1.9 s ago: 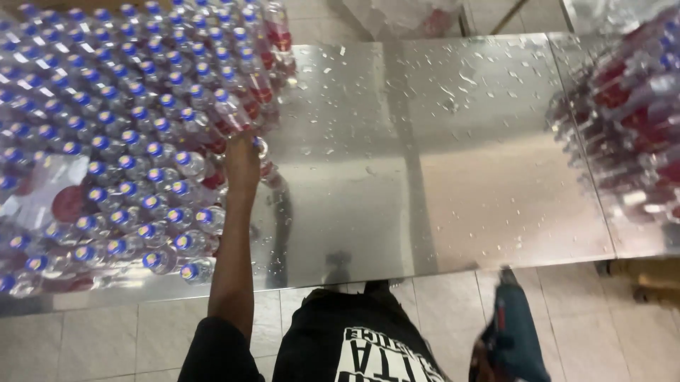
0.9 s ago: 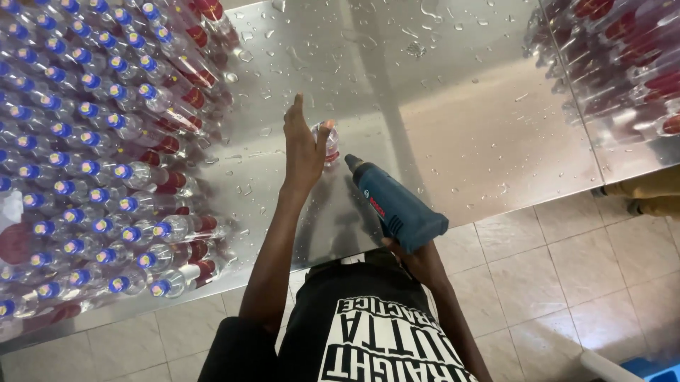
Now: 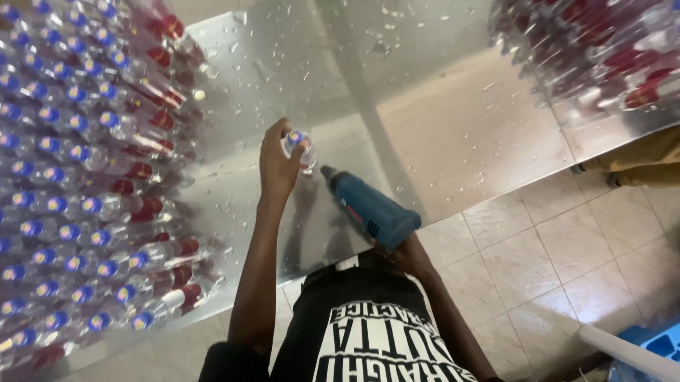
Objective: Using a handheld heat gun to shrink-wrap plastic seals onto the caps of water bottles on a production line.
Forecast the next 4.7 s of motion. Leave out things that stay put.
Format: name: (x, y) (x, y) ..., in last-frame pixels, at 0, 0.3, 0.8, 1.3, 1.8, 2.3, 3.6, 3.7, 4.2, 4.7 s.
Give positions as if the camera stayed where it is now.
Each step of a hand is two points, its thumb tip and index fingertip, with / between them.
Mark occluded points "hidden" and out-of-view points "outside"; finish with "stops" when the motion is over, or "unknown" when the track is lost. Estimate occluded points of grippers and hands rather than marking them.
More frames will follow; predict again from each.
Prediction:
blue Bosch heat gun: (372, 209) (383, 211) (380, 220) (371, 222) (372, 219) (368, 219) (360, 227) (362, 225) (351, 232) (351, 232)
water bottle with blue cap and red label: (302, 151) (302, 152) (301, 155) (298, 154) (297, 153) (297, 152) (290, 159) stops
left hand: (303, 148)/(287, 124) (311, 146)/(295, 136) (306, 149)/(288, 137) (298, 153)/(280, 134) (299, 148)/(284, 137) (297, 147)/(286, 136) (290, 152)/(282, 137) (288, 152)/(281, 136) (298, 160)/(278, 138) (286, 158)/(278, 142)
right hand: (371, 234)/(384, 254) (377, 240)/(390, 260) (373, 249)/(386, 268) (371, 248)/(382, 267) (371, 245)/(381, 264) (368, 246)/(378, 264) (357, 254)/(367, 270) (358, 256)/(368, 272) (348, 260)/(359, 273) (343, 260)/(353, 273)

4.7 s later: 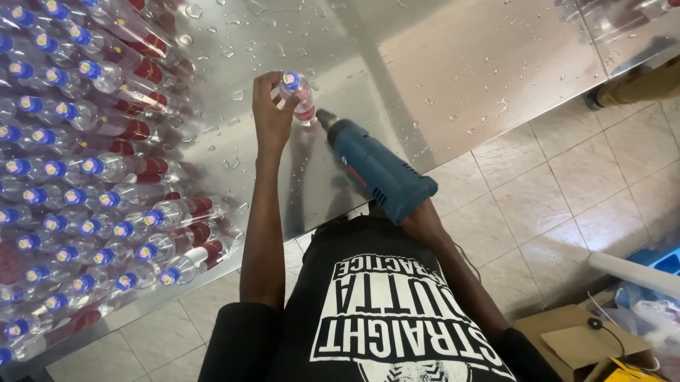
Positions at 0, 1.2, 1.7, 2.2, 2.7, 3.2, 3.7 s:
blue Bosch heat gun: (378, 169) (368, 167) (383, 159) (386, 153) (385, 151) (383, 153) (434, 153)
left hand: (299, 95)/(287, 77) (295, 100)/(276, 64) (294, 94)/(275, 49) (293, 78)/(289, 61) (297, 79)/(292, 64) (290, 80)/(286, 56) (337, 103)/(320, 79)
right hand: (373, 199)/(384, 212) (365, 198)/(375, 209) (376, 200)/(385, 210) (376, 195)/(384, 205) (378, 197)/(384, 195) (380, 194)/(388, 184) (429, 194)/(440, 177)

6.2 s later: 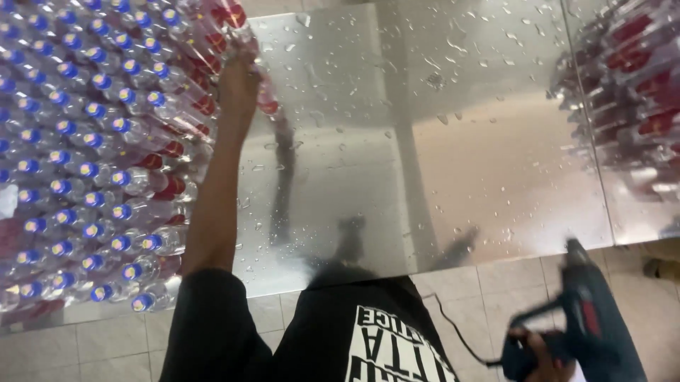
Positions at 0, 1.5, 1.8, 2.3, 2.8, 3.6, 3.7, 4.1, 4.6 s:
blue Bosch heat gun: hidden (426, 216) (443, 225) (431, 215) (444, 225) (432, 221) (441, 224) (417, 216) (432, 221)
water bottle with blue cap and red label: (261, 89) (374, 141) (375, 139) (372, 139) (374, 137) (369, 137) stops
left hand: (250, 74)/(253, 52) (380, 128)/(370, 115) (374, 127)/(374, 115) (374, 128)/(367, 117) (368, 127)/(375, 114) (366, 127)/(368, 116) (366, 127)/(373, 113) (375, 127)/(368, 117) (373, 130)/(370, 107)

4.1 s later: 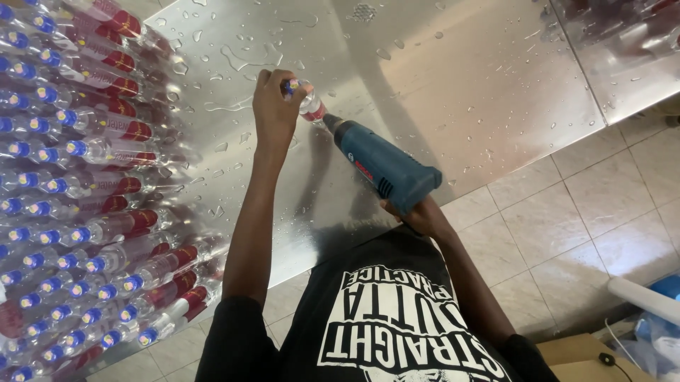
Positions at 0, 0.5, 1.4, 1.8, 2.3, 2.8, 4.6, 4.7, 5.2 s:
blue Bosch heat gun: (384, 164) (394, 167) (399, 167) (391, 165) (403, 163) (615, 163) (524, 149) (504, 151) (405, 152)
water bottle with blue cap and red label: (306, 102) (301, 103) (308, 99) (303, 99) (297, 107) (416, 51) hidden hidden hidden
water bottle with blue cap and red label: hidden hidden hidden hidden hidden hidden (121, 37) (150, 41) (301, 94)
left hand: (306, 87)/(297, 79) (302, 92)/(291, 67) (297, 98)/(290, 83) (295, 100)/(278, 91) (324, 129)/(298, 104) (439, 64)/(424, 35) (101, 30)/(106, 13) (125, 26)/(132, 24) (294, 89)/(292, 69)
right hand: (384, 204)/(388, 190) (387, 206)/(393, 192) (411, 191)/(416, 188) (412, 185)/(417, 188) (422, 183)/(426, 191) (563, 180)/(563, 185) (474, 190)/(492, 187) (463, 187)/(476, 180) (384, 201)/(390, 193)

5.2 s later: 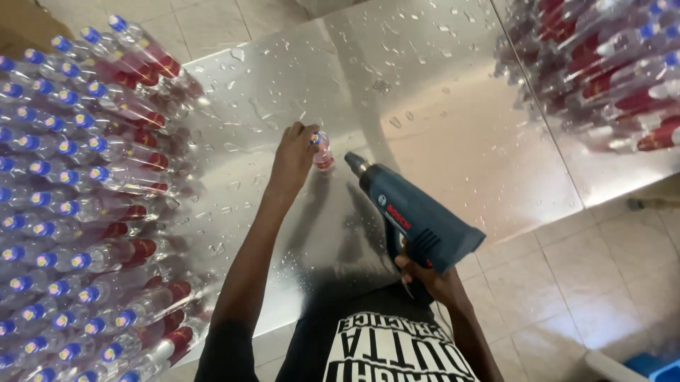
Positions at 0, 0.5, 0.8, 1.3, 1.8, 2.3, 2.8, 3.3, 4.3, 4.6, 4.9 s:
blue Bosch heat gun: (414, 215) (405, 218) (394, 213) (406, 221) (388, 214) (394, 214) (402, 221) (393, 215) (404, 218) (386, 218) (404, 220)
left hand: (315, 145)/(316, 128) (326, 139)/(318, 123) (328, 138)/(317, 131) (320, 136)/(319, 129) (321, 142)/(317, 133) (320, 149)/(319, 134) (318, 150)/(314, 137) (324, 146)/(313, 136) (321, 153)/(316, 139) (324, 153)/(314, 142) (316, 156)/(313, 142)
right hand: (393, 259)/(397, 252) (382, 256)/(390, 272) (380, 250)/(383, 253) (384, 257)/(392, 274) (381, 251)/(386, 259) (386, 250)/(389, 265) (387, 256)/(392, 272) (381, 251)/(385, 239) (385, 254)/(389, 271) (379, 255)/(384, 264) (386, 255)/(394, 278)

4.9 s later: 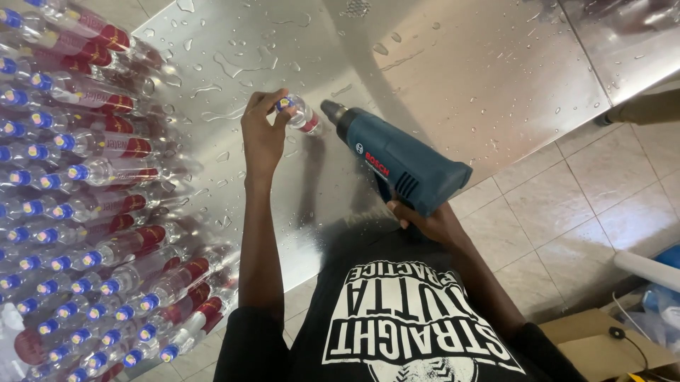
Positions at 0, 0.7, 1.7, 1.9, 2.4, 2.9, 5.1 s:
blue Bosch heat gun: (399, 160) (390, 170) (372, 178) (381, 180) (406, 173) (622, 165) hidden
water bottle with blue cap and red label: (299, 114) (296, 117) (291, 119) (285, 116) (287, 120) (390, 67) hidden
left hand: (292, 107)/(285, 92) (295, 110)/(282, 94) (288, 114)/(268, 97) (278, 114)/(265, 96) (308, 139)/(278, 113) (419, 84)/(399, 60) (259, 88)/(240, 59)
right hand: (385, 202)/(398, 224) (382, 211)/(391, 224) (375, 216)/(386, 230) (381, 221)/(392, 236) (405, 214)/(416, 226) (567, 182)/(563, 193) (557, 170)/(581, 171)

